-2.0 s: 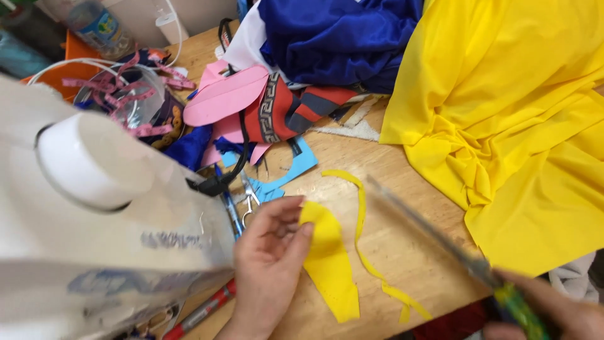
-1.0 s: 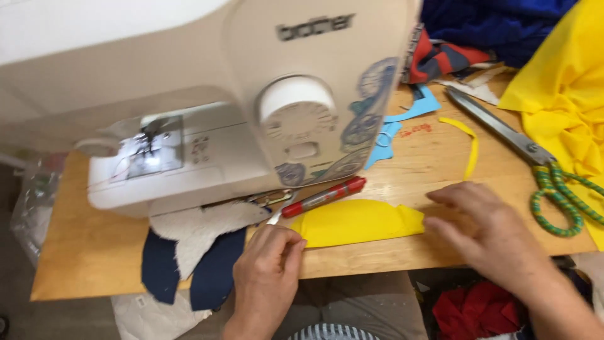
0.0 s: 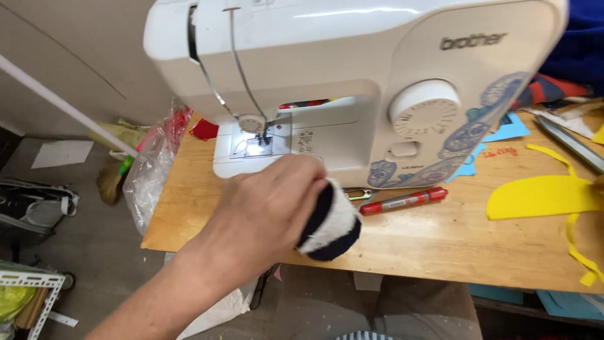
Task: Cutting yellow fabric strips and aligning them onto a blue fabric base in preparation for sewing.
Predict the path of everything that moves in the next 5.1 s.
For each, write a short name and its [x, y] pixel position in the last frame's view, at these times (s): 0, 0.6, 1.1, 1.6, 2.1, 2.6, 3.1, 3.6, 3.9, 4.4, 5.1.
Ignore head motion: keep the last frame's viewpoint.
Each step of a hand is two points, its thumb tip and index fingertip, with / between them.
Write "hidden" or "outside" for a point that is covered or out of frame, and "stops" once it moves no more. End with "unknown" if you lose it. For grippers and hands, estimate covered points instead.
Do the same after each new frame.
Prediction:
yellow fish-shaped fabric cutout: [543, 196] [594, 195] [594, 195] [546, 189] outside outside outside outside outside [496, 244] [513, 246]
navy fish-shaped fabric base with white backing: [328, 222] [480, 259] [496, 229] [509, 223] [511, 227] [506, 220] stops
thin yellow fabric scrap strip: [572, 225] [572, 225] [572, 225] [572, 225] outside outside outside outside outside stops
left hand: [314, 174]/[317, 177] [564, 210]/[541, 203] [488, 247]/[499, 228] [482, 241]/[495, 236] [479, 233]/[483, 237] outside outside [582, 329]/outside outside/[568, 197] [444, 243]/[442, 250] [470, 245]/[463, 246]
right hand: [592, 181]/[582, 196] [512, 237]/[521, 201] [594, 256]/[586, 246] [569, 191]/[565, 177] outside outside outside outside outside [561, 273]/[534, 230] [578, 257]/[577, 247]

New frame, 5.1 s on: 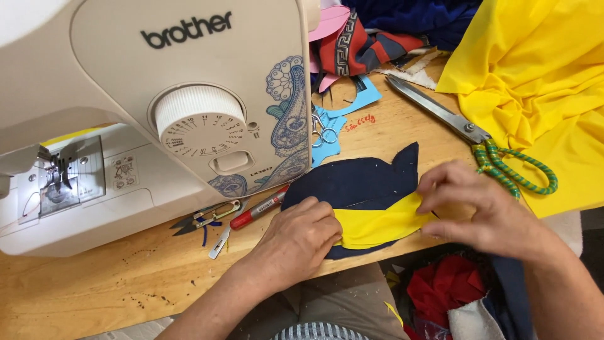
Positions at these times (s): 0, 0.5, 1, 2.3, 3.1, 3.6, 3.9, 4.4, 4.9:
yellow fish-shaped fabric cutout: [373, 225] [367, 219] [364, 207] [354, 203] [366, 215] [378, 220] [380, 216] [383, 209] [388, 207]
left hand: [339, 233]/[335, 235] [330, 199]/[331, 198] [303, 189]/[316, 183] [330, 258]/[324, 237] [334, 274]/[322, 255] [349, 190]/[367, 186] [366, 185]/[378, 181] [392, 191]/[398, 174] [398, 208]/[394, 174]
right hand: [425, 219]/[423, 210] [411, 206]/[408, 204] [397, 169]/[397, 158] [409, 222]/[408, 200] [405, 177]/[407, 147] [405, 164]/[406, 159] [404, 180]/[405, 159] [417, 158]/[422, 162] [409, 152]/[413, 155]

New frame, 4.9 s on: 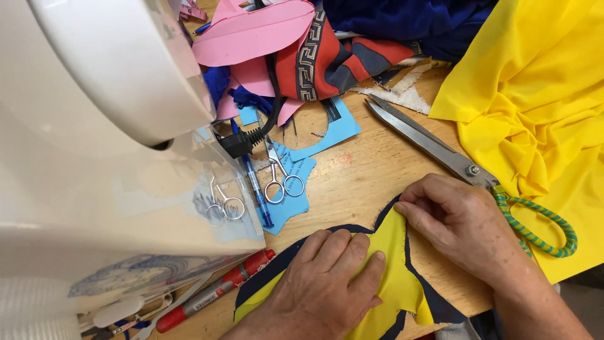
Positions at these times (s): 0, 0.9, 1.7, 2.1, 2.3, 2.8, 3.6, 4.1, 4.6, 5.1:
yellow fish-shaped fabric cutout: [373, 288] [374, 275] [374, 279] [372, 299] [365, 306] [362, 301] [353, 296] [365, 294] [346, 309] [354, 288]
left hand: [385, 293]/[381, 253] [388, 296]/[390, 248] [387, 291]/[391, 246] [390, 292]/[391, 251] [386, 296]/[390, 255] [377, 312]/[365, 274] [314, 318]/[297, 276] outside/[373, 253] outside outside
right hand: [398, 208]/[404, 211] [406, 196]/[412, 195] [429, 197]/[435, 196] [400, 241]/[400, 225] [394, 249]/[391, 229] [405, 250]/[397, 238] [392, 282]/[400, 237] [395, 288]/[402, 242] [474, 300]/[465, 286] [452, 312]/[455, 312]

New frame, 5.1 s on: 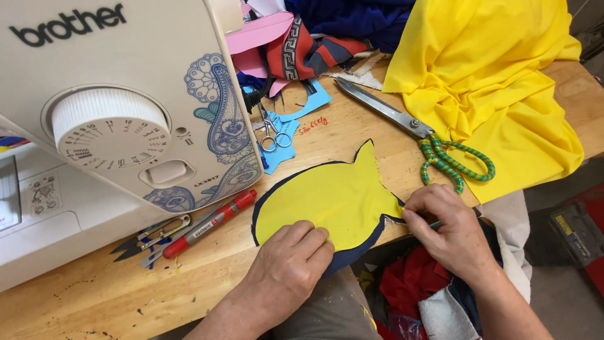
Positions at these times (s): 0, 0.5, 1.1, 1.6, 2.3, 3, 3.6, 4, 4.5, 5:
yellow fish-shaped fabric cutout: [330, 203] [327, 205] [328, 204] [332, 214] [333, 212] [329, 212] [321, 215] [321, 217] [318, 220] [323, 217]
left hand: [326, 256]/[332, 245] [328, 252]/[325, 264] [338, 254]/[337, 259] [372, 221]/[381, 188] [374, 232]/[380, 199] [373, 239]/[377, 203] [368, 250]/[375, 202] [289, 283]/[284, 271] [250, 263]/[247, 264] [267, 257]/[263, 254]
right hand: [403, 213]/[406, 216] [429, 214]/[422, 197] [406, 205]/[411, 208] [396, 207]/[407, 206] [427, 205]/[431, 208] [418, 221]/[417, 216] [389, 196]/[365, 185] [394, 196]/[379, 201] [383, 201]/[371, 194] [385, 199]/[369, 190]

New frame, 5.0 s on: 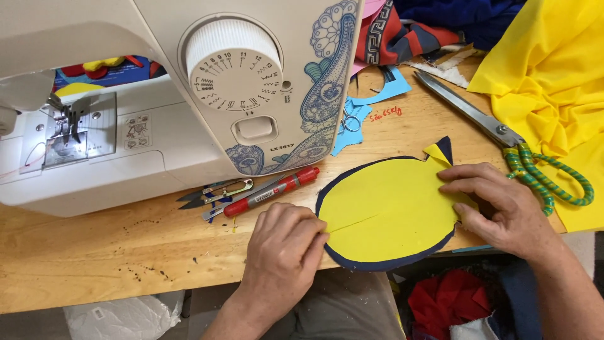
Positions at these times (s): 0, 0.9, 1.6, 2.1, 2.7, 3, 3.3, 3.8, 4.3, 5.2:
yellow fish-shaped fabric cutout: [390, 209] [393, 211] [397, 211] [395, 212] [400, 210] [399, 209] [405, 207] [393, 211] [393, 214] [396, 203]
left hand: [327, 236]/[324, 232] [326, 212]/[330, 203] [344, 225]/[350, 211] [335, 231]/[344, 192] [371, 182]/[368, 180] [344, 180]/[366, 173] [373, 191]/[381, 193] [341, 228]/[335, 217] [338, 234]/[328, 220] [343, 229]/[345, 240]
right hand: [460, 204]/[442, 192] [454, 204]/[443, 191] [454, 205]/[440, 191] [454, 206]/[442, 191] [453, 204]/[440, 191] [453, 204]/[440, 191] [454, 204]/[441, 190] [455, 207]/[442, 192] [450, 201]/[444, 184] [474, 217]/[471, 214]

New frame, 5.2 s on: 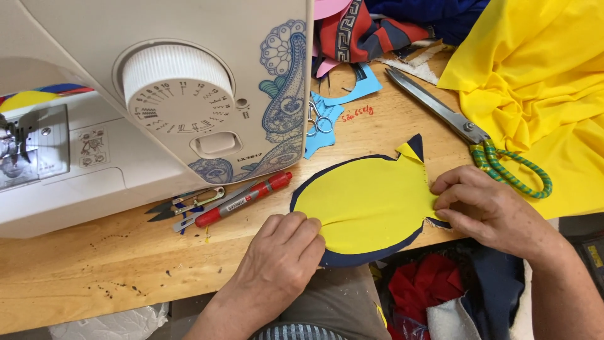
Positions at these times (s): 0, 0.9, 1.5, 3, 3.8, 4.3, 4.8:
left hand: [313, 235]/[316, 245] [292, 225]/[289, 219] [320, 236]/[312, 217] [318, 234]/[310, 211] [303, 236]/[295, 217] [285, 235]/[281, 224] [310, 236]/[300, 224]
right hand: [440, 214]/[437, 211] [443, 178]/[450, 176] [401, 189]/[411, 168] [437, 159]/[433, 157] [417, 186]/[412, 177] stops

